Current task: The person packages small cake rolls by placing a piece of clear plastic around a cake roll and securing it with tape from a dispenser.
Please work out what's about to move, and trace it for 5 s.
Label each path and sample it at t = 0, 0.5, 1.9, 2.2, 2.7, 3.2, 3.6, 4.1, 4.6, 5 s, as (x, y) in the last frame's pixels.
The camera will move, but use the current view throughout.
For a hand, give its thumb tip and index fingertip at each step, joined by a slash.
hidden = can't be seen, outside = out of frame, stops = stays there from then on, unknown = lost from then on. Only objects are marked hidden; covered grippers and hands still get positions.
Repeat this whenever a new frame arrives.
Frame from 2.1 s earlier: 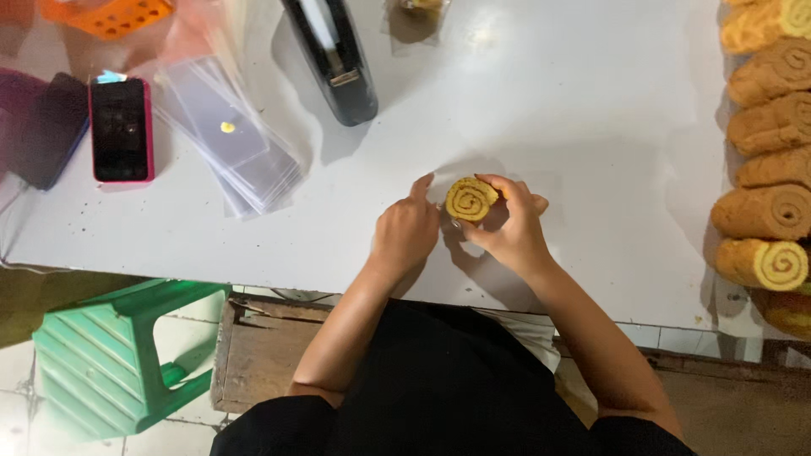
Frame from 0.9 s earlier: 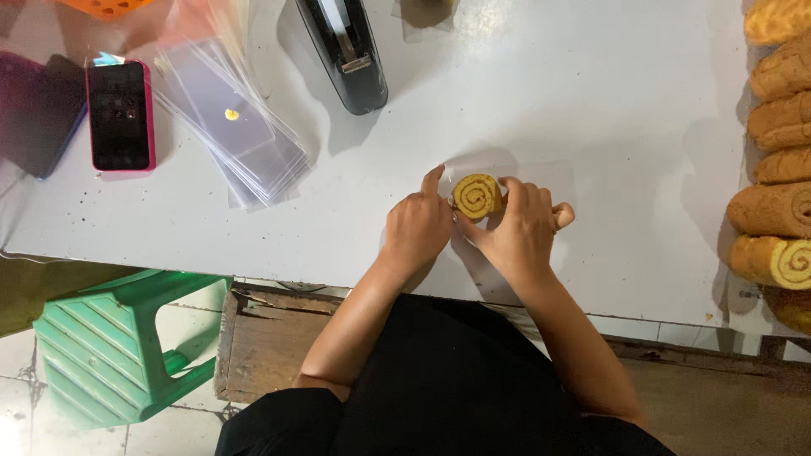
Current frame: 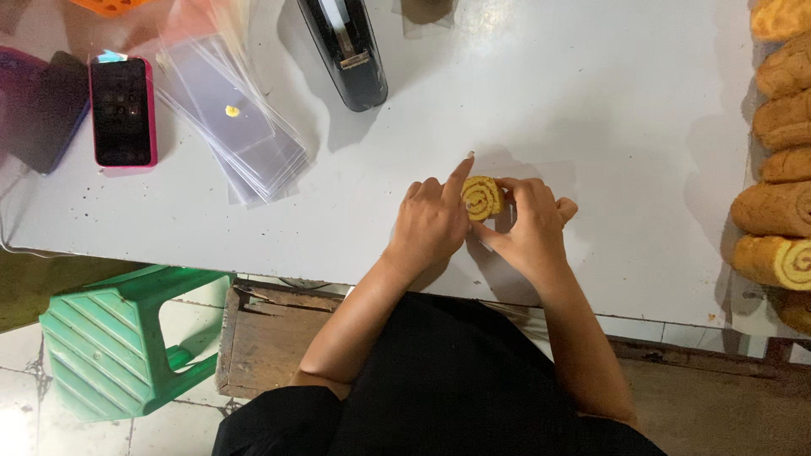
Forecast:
yellow swirl cake slice: (480, 198) (487, 197) (500, 199) (498, 199) (500, 200) (504, 195) stops
left hand: (457, 203)/(468, 157) (433, 201)/(441, 151) (476, 213)/(492, 165) (473, 227)/(491, 210) (474, 228)/(491, 210) (482, 227)/(500, 206) (480, 236)/(499, 207) (471, 238)/(498, 208) (473, 231)/(494, 210) (457, 240)/(479, 213)
right hand: (468, 226)/(500, 184) (470, 216)/(501, 180) (522, 227)/(497, 204) (530, 217)/(512, 194) (546, 209)/(569, 211) (533, 207)/(560, 191) (512, 207)/(508, 203) (513, 215)/(503, 203) (520, 220)/(511, 199) (515, 222)/(503, 206)

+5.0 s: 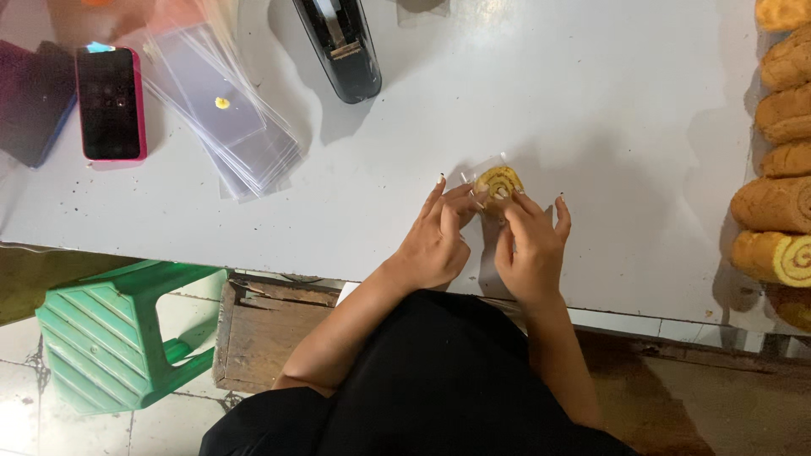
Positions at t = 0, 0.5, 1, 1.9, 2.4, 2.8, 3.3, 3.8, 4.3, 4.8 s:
yellow swirl cake slice: (498, 187) (499, 188) (500, 191) (511, 192) (517, 211) (484, 232) (472, 233) (466, 235) (469, 220) (464, 215)
clear plastic wrapper sheet: (495, 186) (497, 188) (500, 191) (511, 192) (514, 209) (484, 232) (474, 232) (467, 235) (470, 220) (467, 215)
left hand: (452, 237)/(474, 210) (467, 208)/(479, 188) (479, 199)/(485, 195) (485, 198)/(484, 180) (500, 251)/(479, 214) (472, 236)/(466, 217) (468, 234)/(463, 204) (464, 237)/(458, 199) (466, 228)/(456, 203) (461, 223)/(450, 200)
right hand: (511, 219)/(499, 203) (479, 228)/(485, 210) (525, 207)/(527, 194) (512, 201)/(526, 177) (512, 233)/(517, 203) (495, 249)/(506, 213) (499, 231)/(509, 218) (474, 238)/(488, 216) (488, 223)/(502, 215) (493, 214)/(504, 205)

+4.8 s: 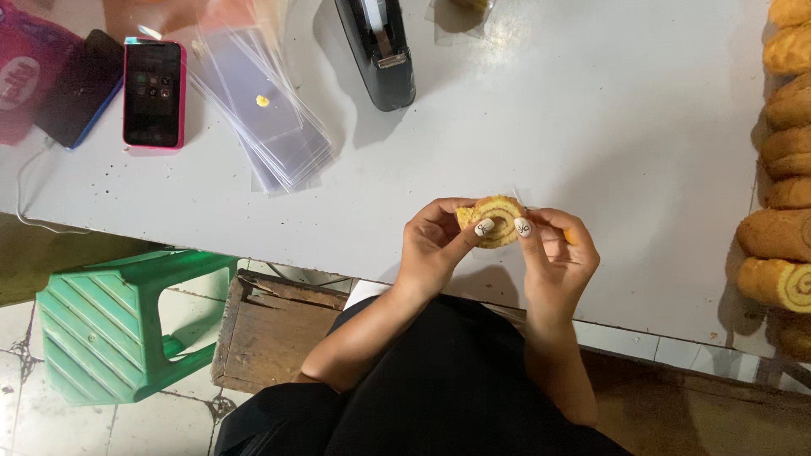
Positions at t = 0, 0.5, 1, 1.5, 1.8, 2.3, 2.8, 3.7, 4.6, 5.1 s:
yellow swirl cake slice: (493, 220) (497, 225) (497, 224) (498, 228) (496, 225) (495, 229) (500, 232) (491, 230) (380, 210) (325, 211)
clear plastic wrapper sheet: (495, 220) (498, 226) (498, 222) (501, 223) (502, 226) (499, 228) (502, 232) (495, 229) (386, 214) (332, 212)
left hand: (491, 227)/(479, 205) (494, 221)/(492, 206) (493, 220)/(492, 203) (495, 227)/(492, 205) (496, 223)/(492, 202) (496, 230)/(490, 205) (500, 237)/(492, 196) (497, 234)/(489, 202) (375, 212)/(367, 187) (320, 214)/(308, 190)
right hand: (522, 221)/(533, 213) (501, 279)/(537, 207) (499, 266)/(532, 206) (545, 253)/(534, 217) (510, 300)/(527, 216) (537, 251)/(540, 229) (531, 225)/(541, 225) (523, 214)/(519, 203) (428, 66)/(433, 57) (404, 37)/(419, 55)

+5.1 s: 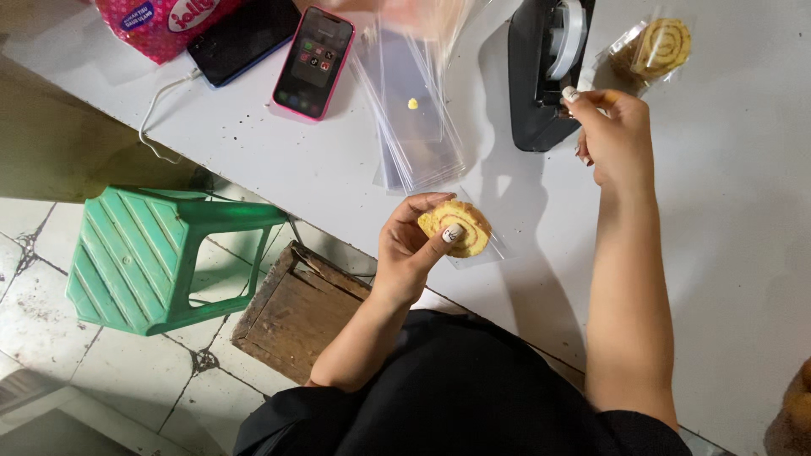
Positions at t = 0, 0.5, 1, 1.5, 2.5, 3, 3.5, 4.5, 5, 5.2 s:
yellow swirl cake slice: (456, 228) (446, 226) (452, 228) (456, 230) (493, 262) (516, 276) (525, 301) (542, 331) stops
clear plastic wrapper sheet: (463, 232) (452, 230) (458, 232) (463, 234) (499, 265) (520, 277) (529, 303) (541, 336) (546, 330) (548, 338)
piece of clear tape: hidden (569, 102) (573, 114) (568, 140) (647, 195) (575, 282) (567, 306) (567, 328) (573, 321) hidden
left hand: (452, 230)/(444, 203) (444, 229)/(434, 202) (448, 230)/(441, 203) (452, 231)/(443, 198) (489, 264)/(492, 231) (511, 278)/(515, 245) (518, 304)/(531, 272) (539, 337)/(560, 310) (547, 327)/(566, 304) (544, 331)/(565, 307)
right hand: (569, 90)/(573, 110) (570, 91)/(571, 106) (577, 133)/(578, 147) (557, 141)/(555, 157) (647, 209)/(651, 202) (573, 303)/(590, 315) (568, 322)/(585, 320) (566, 362)/(568, 350) (562, 382)/(587, 332) (562, 392)/(595, 307)

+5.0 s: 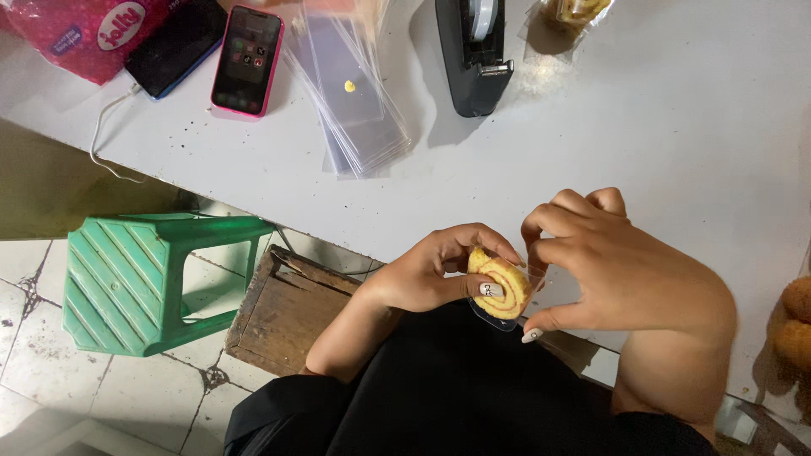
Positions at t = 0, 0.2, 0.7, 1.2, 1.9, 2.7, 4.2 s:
yellow swirl cake slice: (498, 284) (495, 287) (488, 279) (500, 279) (490, 235) (497, 211) outside
clear plastic wrapper sheet: (501, 289) (497, 295) (496, 287) (503, 281) (494, 235) (499, 211) outside
left hand: (495, 284)/(513, 259) (491, 288)/(512, 262) (485, 290)/(491, 263) (497, 282)/(502, 259) (487, 240)/(485, 191) (473, 220)/(470, 202) (507, 219)/(513, 209)
right hand: (525, 339)/(546, 287) (529, 349)/(553, 261) (549, 355)/(573, 317) (528, 298)/(546, 290) (501, 240)/(504, 232) (502, 214)/(507, 206) outside

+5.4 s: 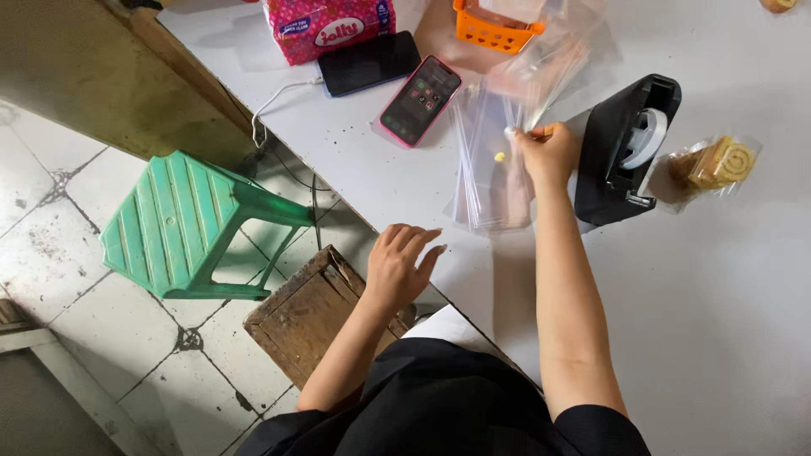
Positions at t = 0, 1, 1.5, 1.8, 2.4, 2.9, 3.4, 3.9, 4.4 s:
clear plastic wrapper sheet: (497, 171) (526, 251) (589, 363) (601, 374) (606, 365) stops
left hand: (437, 245)/(440, 231) (481, 281)/(503, 230) (611, 354)/(630, 359) (633, 371)/(646, 374) (641, 377)/(643, 367) (643, 382)/(643, 371) (646, 379)/(644, 365) (642, 375)/(646, 365) (627, 371)/(640, 359)
right hand: (514, 132)/(534, 137) (568, 246)/(557, 220) (641, 393)/(631, 377) (684, 431)/(694, 414) outside outside outside outside outside

